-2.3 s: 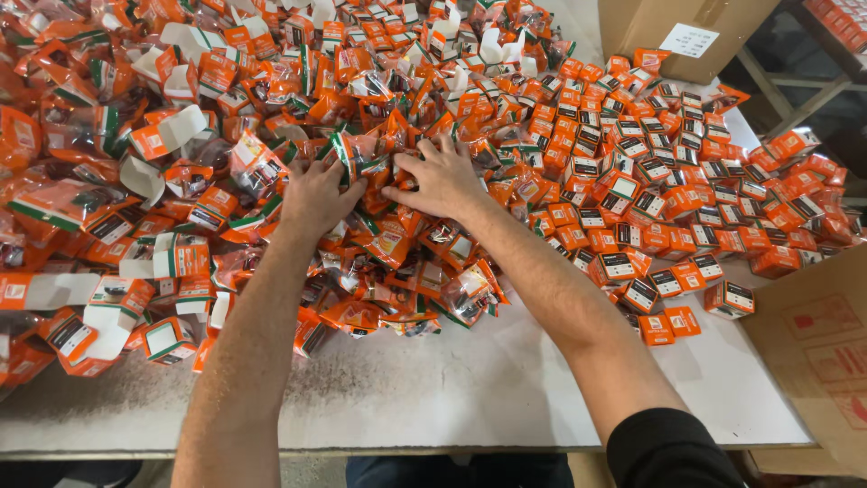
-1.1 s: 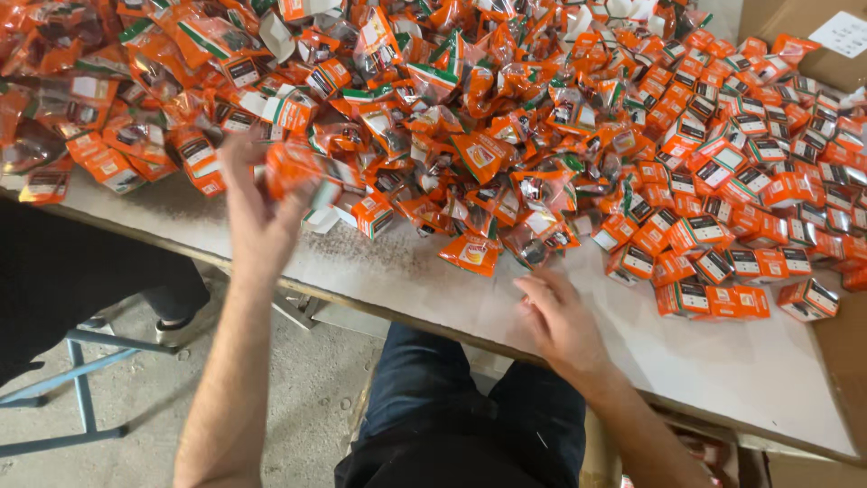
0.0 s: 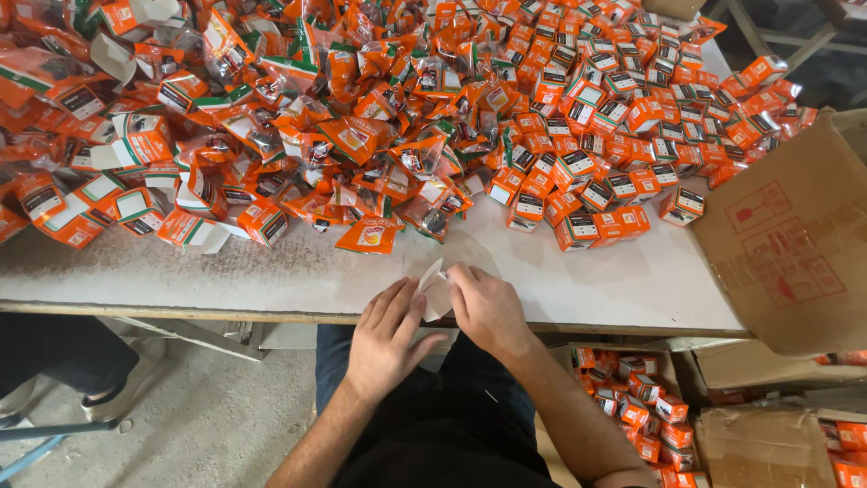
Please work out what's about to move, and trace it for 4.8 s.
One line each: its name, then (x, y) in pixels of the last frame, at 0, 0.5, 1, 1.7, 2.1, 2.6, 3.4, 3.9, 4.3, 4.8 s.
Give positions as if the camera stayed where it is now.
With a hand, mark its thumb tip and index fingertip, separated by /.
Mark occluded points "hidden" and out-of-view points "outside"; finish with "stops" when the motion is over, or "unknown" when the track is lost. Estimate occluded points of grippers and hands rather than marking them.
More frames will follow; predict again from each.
small orange carton: (433, 298) (435, 279) (429, 279) (426, 270) (431, 268) (427, 269) (427, 264) (427, 271) (426, 268) (496, 212)
orange plastic parts packet: hidden (483, 280) (433, 285) (428, 266) (431, 268) (425, 266) hidden hidden hidden hidden
orange plastic parts packet: (368, 236) (368, 236) (368, 236) (368, 236) (368, 236) (368, 236) (368, 236) (368, 236) (368, 236) (329, 216)
left hand: (438, 330)/(421, 298) (427, 311)/(426, 259) (427, 313)/(421, 265) (425, 307)/(420, 263) (424, 298)/(420, 260) (426, 289)/(412, 262) (427, 288)/(417, 276) (420, 288)/(405, 258) (412, 293)/(411, 280) (261, 225)/(229, 187)
right hand: (450, 282)/(448, 272) (481, 304)/(493, 268) (442, 291)/(431, 267) (446, 280)/(434, 259) (438, 279)/(440, 249) (441, 266)/(446, 258) (432, 273)/(438, 242) (428, 279)/(420, 261) (431, 292)/(419, 274) (341, 235)/(343, 212)

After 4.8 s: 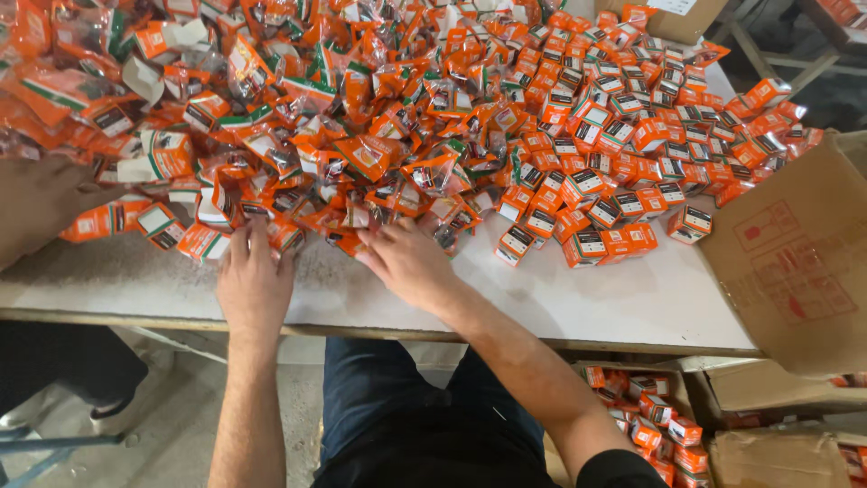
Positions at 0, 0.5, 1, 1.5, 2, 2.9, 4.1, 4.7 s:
small orange carton: (283, 237) (380, 283) (434, 278) (443, 283) (436, 273) (444, 279) (448, 286) (449, 291)
orange plastic parts packet: (351, 241) (442, 312) (467, 303) (473, 288) (468, 294) (449, 287) hidden hidden
left hand: (288, 252)/(260, 218) (382, 315)/(372, 274) (427, 331)/(443, 302) (419, 324)/(431, 302) (439, 296)/(425, 273) (444, 305)/(441, 265) (440, 315)/(441, 292) (447, 317)/(442, 289)
right hand: (365, 263)/(366, 240) (441, 319)/(449, 305) (460, 298)/(463, 285) (454, 282)/(461, 258) (455, 297)/(469, 266) (456, 282)/(456, 266) (454, 300)/(460, 272) (453, 305)/(451, 290)

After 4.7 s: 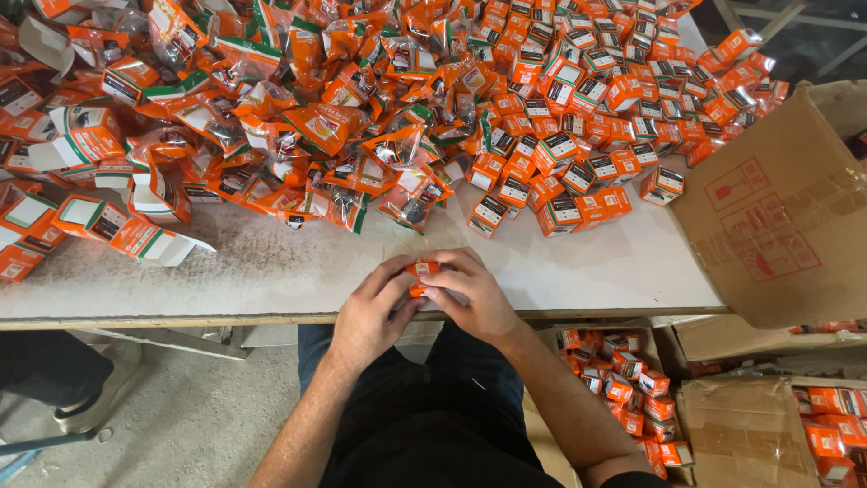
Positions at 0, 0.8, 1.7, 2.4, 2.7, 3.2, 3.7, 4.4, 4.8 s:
small orange carton: (423, 277) (468, 218) stops
small orange carton: (148, 241) (157, 242) (425, 270) (415, 259) (410, 261) (413, 261) (419, 254) (421, 244) (422, 239)
orange plastic parts packet: (413, 199) (410, 195) (455, 261) (474, 270) (428, 265) (418, 269) hidden hidden hidden
left hand: (422, 304)/(415, 276) (162, 273)/(175, 221) (412, 273)/(403, 266) (423, 288)/(409, 235) (420, 291)/(414, 244) (425, 288)/(412, 249) (415, 291)/(410, 255) (418, 275)/(413, 240) (420, 280)/(414, 250)
right hand: (428, 291)/(424, 277) (386, 236)/(394, 194) (438, 260)/(448, 248) (455, 286)/(475, 240) (427, 284)/(411, 261) (422, 263)/(421, 248) (427, 276)/(422, 255) (428, 268)/(430, 232) (427, 258)/(422, 245)

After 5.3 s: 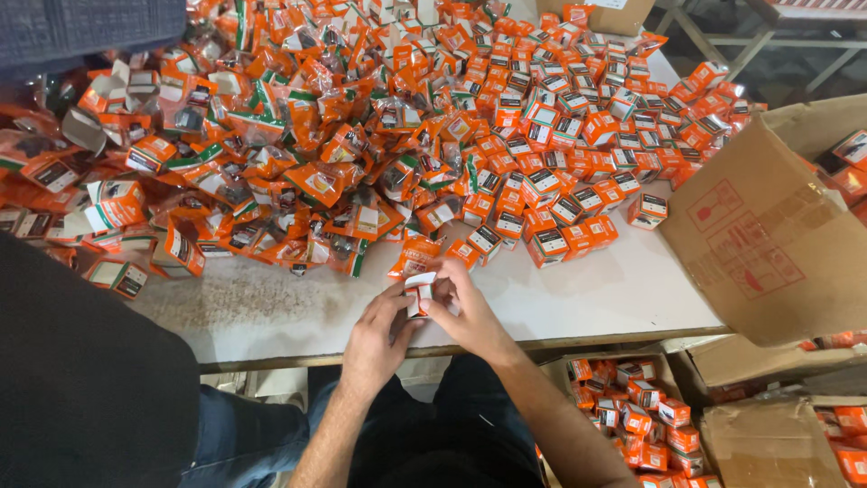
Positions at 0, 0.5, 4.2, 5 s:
small orange carton: (420, 296) (418, 302) (448, 286) (451, 283)
left hand: (417, 323)/(407, 296) (417, 324)/(398, 286) outside (385, 255)/(382, 246)
right hand: (424, 305)/(429, 273) (422, 315)/(413, 293) (451, 302)/(451, 274) (414, 335)/(429, 295)

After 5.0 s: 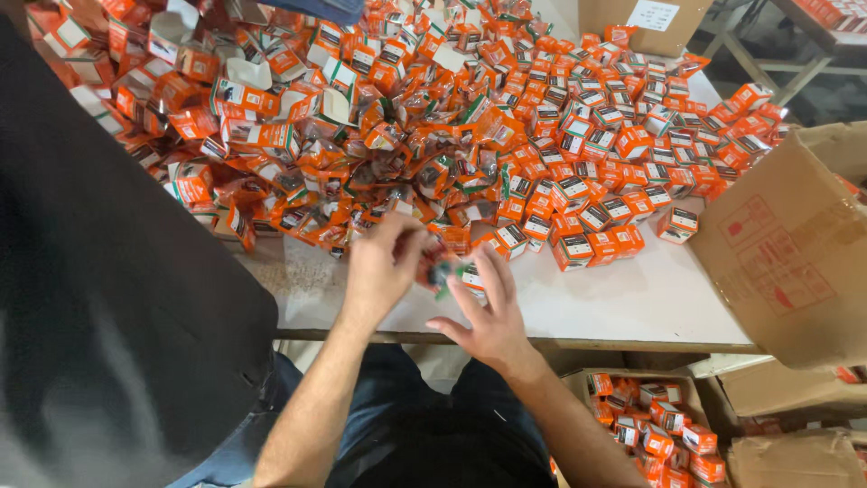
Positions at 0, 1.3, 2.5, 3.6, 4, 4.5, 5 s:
orange plastic parts packet: (440, 272) (459, 306) (429, 290) (431, 293) (433, 292) (435, 289) hidden
small orange carton: hidden (428, 314) (425, 291) (430, 291) (434, 289) (435, 287) (431, 298)
left hand: (417, 239)/(415, 230) (404, 336)/(412, 322) (424, 323)/(421, 274) (423, 300)/(408, 281) (424, 296)/(406, 277) (422, 314)/(427, 293) (426, 318)/(417, 306)
right hand: (437, 313)/(454, 275) (438, 301)/(439, 275) (420, 314)/(427, 286) (438, 314)/(435, 287) (446, 314)/(439, 289) (445, 308)/(451, 280) (436, 312)/(446, 280)

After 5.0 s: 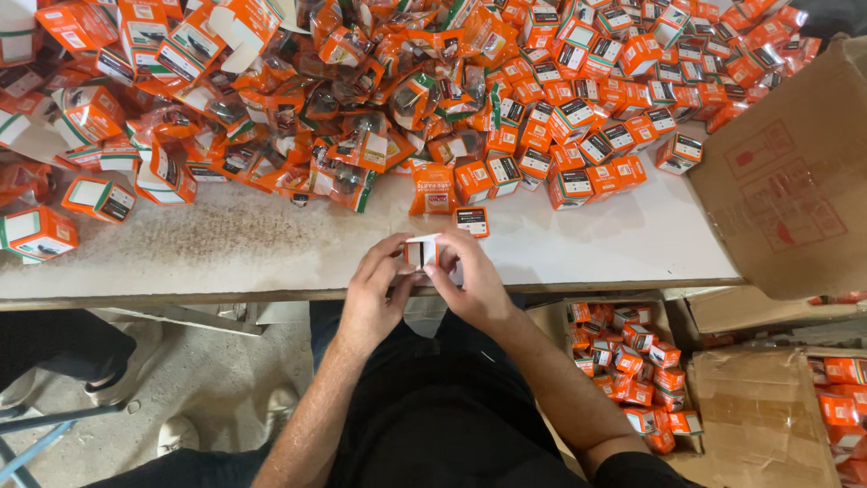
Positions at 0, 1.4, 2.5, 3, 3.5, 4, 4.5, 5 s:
small orange carton: (471, 221) (499, 201) stops
orange plastic parts packet: (433, 188) (443, 191) (483, 247) (452, 274) (463, 264) (459, 240) (491, 254) (434, 244)
small orange carton: hidden hidden hidden (343, 237) (427, 252) (427, 249) (430, 242) (420, 240)
left hand: (417, 275)/(407, 265) (441, 216)/(445, 176) (238, 206)/(214, 182) (363, 248)/(347, 232) (411, 280)/(416, 260) (421, 285)/(411, 253) (426, 271)/(420, 226) (427, 273)/(420, 221)
right hand: (427, 267)/(438, 232) (495, 220)/(503, 194) (484, 227)/(473, 228) (433, 273)/(441, 267) (437, 260)/(439, 245) (446, 236)/(448, 227) (472, 272)/(494, 217) (445, 269)/(420, 240)

